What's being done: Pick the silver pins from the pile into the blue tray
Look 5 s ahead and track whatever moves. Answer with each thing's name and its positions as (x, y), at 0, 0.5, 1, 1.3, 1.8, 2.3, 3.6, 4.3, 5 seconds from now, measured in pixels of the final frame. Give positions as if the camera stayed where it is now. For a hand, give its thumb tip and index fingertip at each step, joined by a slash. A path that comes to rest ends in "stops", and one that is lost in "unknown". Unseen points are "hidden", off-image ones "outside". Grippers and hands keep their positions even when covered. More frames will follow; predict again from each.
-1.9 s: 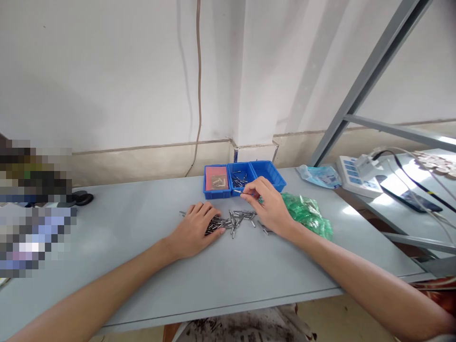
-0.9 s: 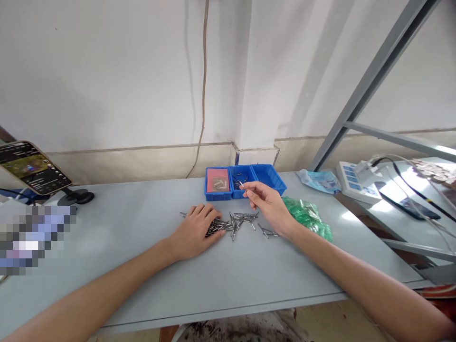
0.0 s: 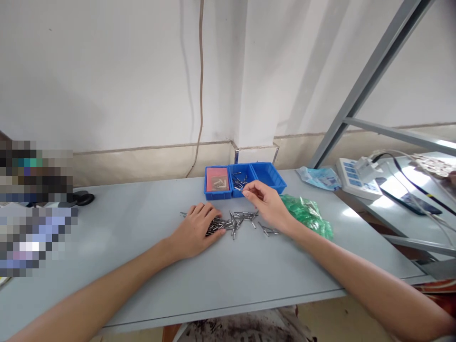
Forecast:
silver pin: hidden hidden hidden hidden (237, 211) (239, 201) (242, 189) (241, 185) (240, 192)
right hand: (245, 191)/(245, 194) (252, 183)/(251, 191) (234, 220)/(230, 209) (234, 219)/(230, 212) (237, 213)/(236, 210) (242, 199)/(237, 197) (245, 190)/(246, 197) (246, 189)/(242, 193) (247, 194)/(245, 194)

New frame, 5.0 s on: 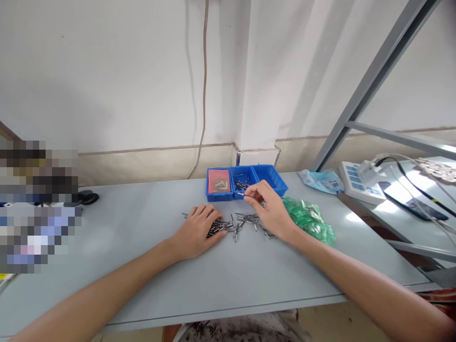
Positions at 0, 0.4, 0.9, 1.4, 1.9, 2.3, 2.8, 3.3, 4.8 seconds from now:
silver pin: (241, 194) (242, 188) (244, 188) (242, 191) (239, 193) (240, 190) (243, 190) (237, 198) (250, 189)
right hand: (248, 196)/(246, 196) (247, 192)/(245, 199) (246, 194)/(244, 195) (248, 193)/(247, 194) (244, 195)/(243, 197) (245, 194)/(242, 201) (244, 197)/(245, 198) (245, 200)/(244, 201) (251, 191)/(257, 195)

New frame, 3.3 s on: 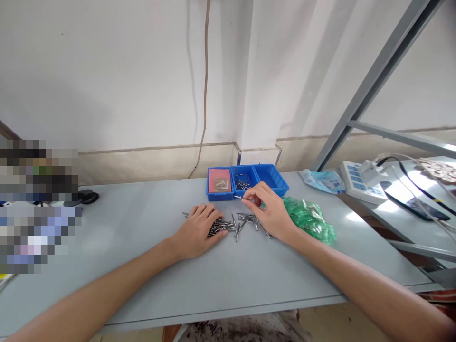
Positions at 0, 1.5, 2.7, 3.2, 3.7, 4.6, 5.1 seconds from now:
silver pin: (239, 198) (251, 188) (245, 189) (249, 186) hidden hidden hidden
right hand: (247, 200)/(245, 201) (252, 191)/(259, 195) (247, 191)/(247, 195) (253, 184)/(253, 194) (237, 217)/(232, 214) (242, 215)/(241, 221) (242, 215)/(241, 220)

